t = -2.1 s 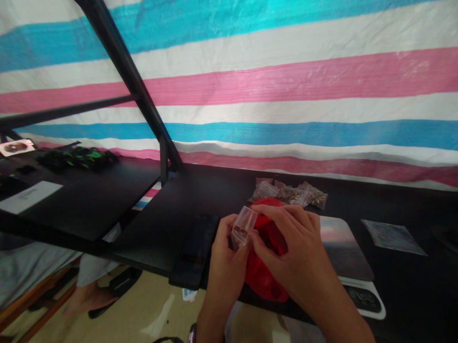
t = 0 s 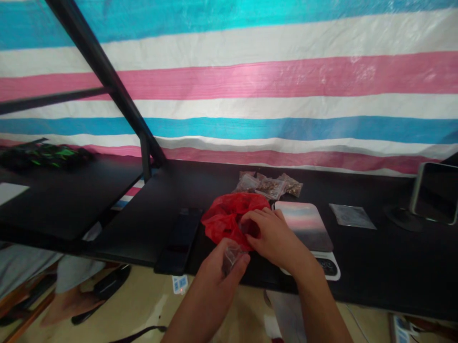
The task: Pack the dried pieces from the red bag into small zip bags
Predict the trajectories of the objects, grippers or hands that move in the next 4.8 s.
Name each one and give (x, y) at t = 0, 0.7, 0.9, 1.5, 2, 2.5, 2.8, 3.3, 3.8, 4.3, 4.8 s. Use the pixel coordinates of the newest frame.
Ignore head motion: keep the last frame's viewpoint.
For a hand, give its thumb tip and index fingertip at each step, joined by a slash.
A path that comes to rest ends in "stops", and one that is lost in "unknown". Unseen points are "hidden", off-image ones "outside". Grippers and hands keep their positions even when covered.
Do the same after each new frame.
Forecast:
small clear zip bag: (231, 257) (213, 242) (213, 245) (213, 242) (226, 231) (230, 234) (212, 233) (213, 243) (213, 243) (206, 239) (205, 233)
small clear plastic scoop cup: (248, 227) (244, 226) (247, 219) (247, 226) (253, 208) (233, 218) (250, 218) (239, 236) (238, 220) stops
left hand: (250, 251)/(247, 259) (222, 222)/(220, 224) (223, 223)/(220, 230) (222, 220)/(219, 224) (240, 222)/(230, 223) (242, 223)/(234, 219) (228, 218)/(217, 222) (229, 234)/(223, 241) (227, 231)/(222, 237) (214, 217)/(207, 221) (225, 221)/(215, 225)
right hand: (251, 233)/(241, 227) (246, 229)/(243, 225) (251, 222)/(247, 217) (245, 233)/(241, 230) (257, 210)/(254, 204) (245, 225)/(230, 210) (253, 223)/(245, 218) (245, 242)/(236, 236) (240, 226)/(235, 219) (238, 230)/(236, 224) (242, 220)/(239, 218)

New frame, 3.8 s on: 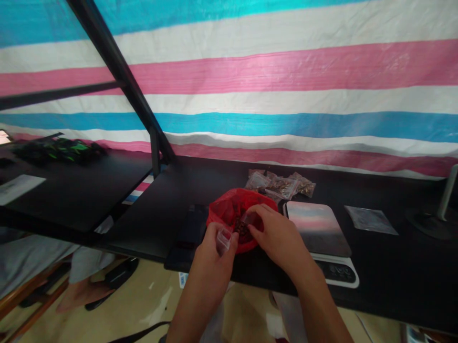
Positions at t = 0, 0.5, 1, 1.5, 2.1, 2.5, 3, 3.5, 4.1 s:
small clear zip bag: (223, 241) (217, 237) (216, 231) (214, 234) (213, 237) (218, 236) (240, 247) (234, 242) (237, 244)
small clear plastic scoop cup: (248, 219) (249, 224) (248, 220) (247, 218) (247, 218) (251, 218) (259, 216) (255, 225) (265, 233)
left hand: (239, 230)/(232, 236) (226, 215)/(217, 218) (237, 219)/(226, 224) (233, 224)/(223, 227) (231, 231)/(224, 233) (233, 230)/(229, 229) (248, 241)/(247, 239) (243, 239)/(242, 235) (247, 240)/(245, 236)
right hand: (250, 225)/(245, 217) (248, 229)/(246, 222) (252, 219)/(249, 217) (246, 220)/(243, 216) (246, 218)/(243, 218) (254, 215)/(252, 217) (262, 220)/(257, 213) (262, 228)/(254, 221) (263, 237)/(261, 233)

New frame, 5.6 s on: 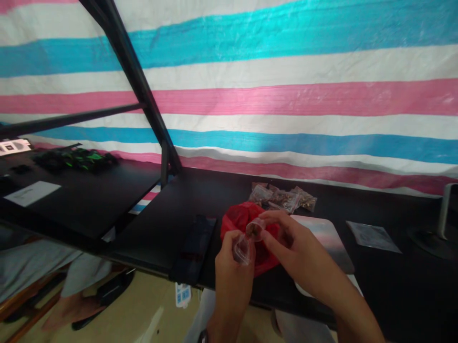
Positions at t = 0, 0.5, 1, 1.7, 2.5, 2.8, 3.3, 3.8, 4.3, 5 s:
small clear zip bag: (242, 251) (233, 250) (239, 266) (237, 263) (227, 256) (231, 257) (223, 256) (219, 255) (222, 253) (243, 259)
small clear plastic scoop cup: (255, 229) (239, 233) (262, 239) (262, 250) (253, 246) (255, 242) (263, 238) (255, 239) (259, 236) (249, 238)
left hand: (253, 238)/(248, 240) (247, 236)/(241, 236) (250, 255)/(248, 264) (248, 250)/(246, 259) (241, 243)/(237, 251) (244, 246)/(239, 252) (238, 250)/(233, 250) (236, 246)/(227, 248) (237, 244)/(232, 247) (252, 242)/(244, 240)
right hand: (261, 232)/(255, 221) (249, 242)/(237, 228) (267, 244)/(258, 240) (265, 251)/(262, 253) (254, 245)/(249, 245) (259, 240)/(252, 240) (263, 241)/(260, 235) (255, 243)/(249, 236) (261, 234)/(255, 232) (258, 244)/(249, 234)

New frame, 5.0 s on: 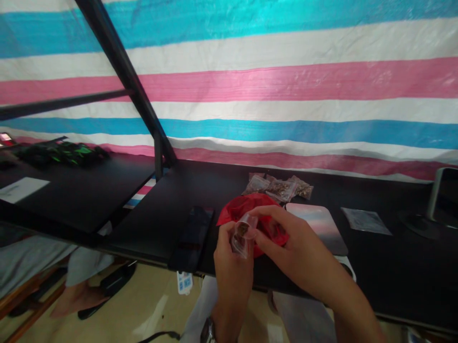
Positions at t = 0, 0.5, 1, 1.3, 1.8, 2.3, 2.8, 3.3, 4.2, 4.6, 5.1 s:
small clear zip bag: (240, 246) (237, 245) (239, 272) (264, 268) (261, 266) (277, 265) (240, 254) (269, 282) (242, 271) (242, 264) (247, 268)
small clear plastic scoop cup: (246, 226) (239, 229) (262, 226) (262, 220) (261, 221) (264, 218) (254, 210) (261, 223) (257, 229) (262, 233) (266, 226)
left hand: (250, 230)/(242, 228) (246, 231)/(234, 224) (248, 244)/(237, 240) (270, 250)/(267, 249) (267, 247)/(263, 245) (279, 251)/(278, 244) (244, 235)/(239, 236) (271, 263)/(270, 261) (247, 246)/(244, 247) (250, 243)/(248, 247) (255, 245)/(253, 251)
right hand: (255, 231)/(246, 221) (250, 238)/(236, 225) (268, 230)/(258, 223) (266, 224)/(259, 216) (266, 224)/(259, 221) (269, 216)/(267, 214) (259, 215)/(253, 210) (266, 229)/(255, 226) (265, 237)/(253, 226) (266, 238)/(257, 229) (268, 231)/(260, 222)

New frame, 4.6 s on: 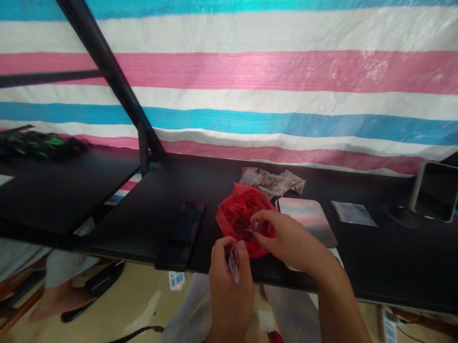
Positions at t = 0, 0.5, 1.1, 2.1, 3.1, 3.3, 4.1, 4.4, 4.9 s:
small clear zip bag: (233, 261) (239, 264) (237, 262) (243, 263) (239, 254) (240, 253) (232, 249) (234, 249) (239, 244)
small clear plastic scoop cup: (254, 228) (258, 220) (253, 223) (260, 221) (254, 214) (253, 216) (230, 235) (244, 208) hidden
left hand: (241, 239)/(239, 242) (247, 241)/(245, 247) (245, 240)/(244, 245) (251, 244)/(248, 248) (245, 236)/(242, 240) (249, 235)/(240, 234) (244, 229)/(235, 231) (246, 231)/(240, 230) (229, 250)/(235, 214)
right hand: (259, 233)/(249, 224) (261, 225)/(253, 217) (259, 225)/(251, 220) (260, 225)/(253, 216) (259, 213)/(252, 208) (260, 215)/(252, 207) (245, 237)/(225, 227) (250, 214)/(243, 209) (248, 226)/(244, 230)

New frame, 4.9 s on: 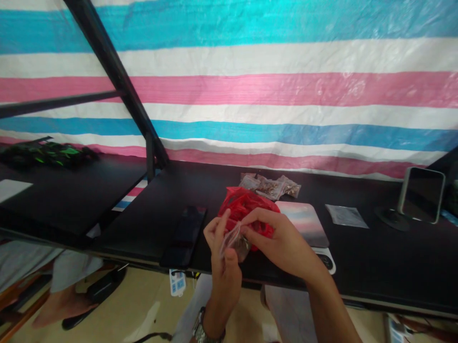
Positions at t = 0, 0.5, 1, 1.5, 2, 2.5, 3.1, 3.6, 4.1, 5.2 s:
small clear zip bag: (236, 243) (291, 207) (300, 219) (300, 218) (300, 218) (300, 215) (267, 220) (257, 216) (258, 219) (259, 222)
left hand: (227, 246)/(233, 216) (241, 231)/(242, 220) (243, 235)/(237, 224) (341, 316)/(336, 337) (315, 309)/(323, 330) (284, 271)/(301, 275) (265, 206)/(267, 218) (249, 209)/(253, 215) (251, 211)/(255, 216) (250, 216)/(253, 218)
right hand: (244, 226)/(240, 229) (299, 199)/(297, 205) (317, 211)/(317, 220) (340, 200)/(334, 211) (327, 201)/(320, 208) (315, 201)/(311, 209) (278, 206)/(275, 210) (268, 204)/(267, 211) (263, 210)/(263, 214) (267, 213)/(269, 219)

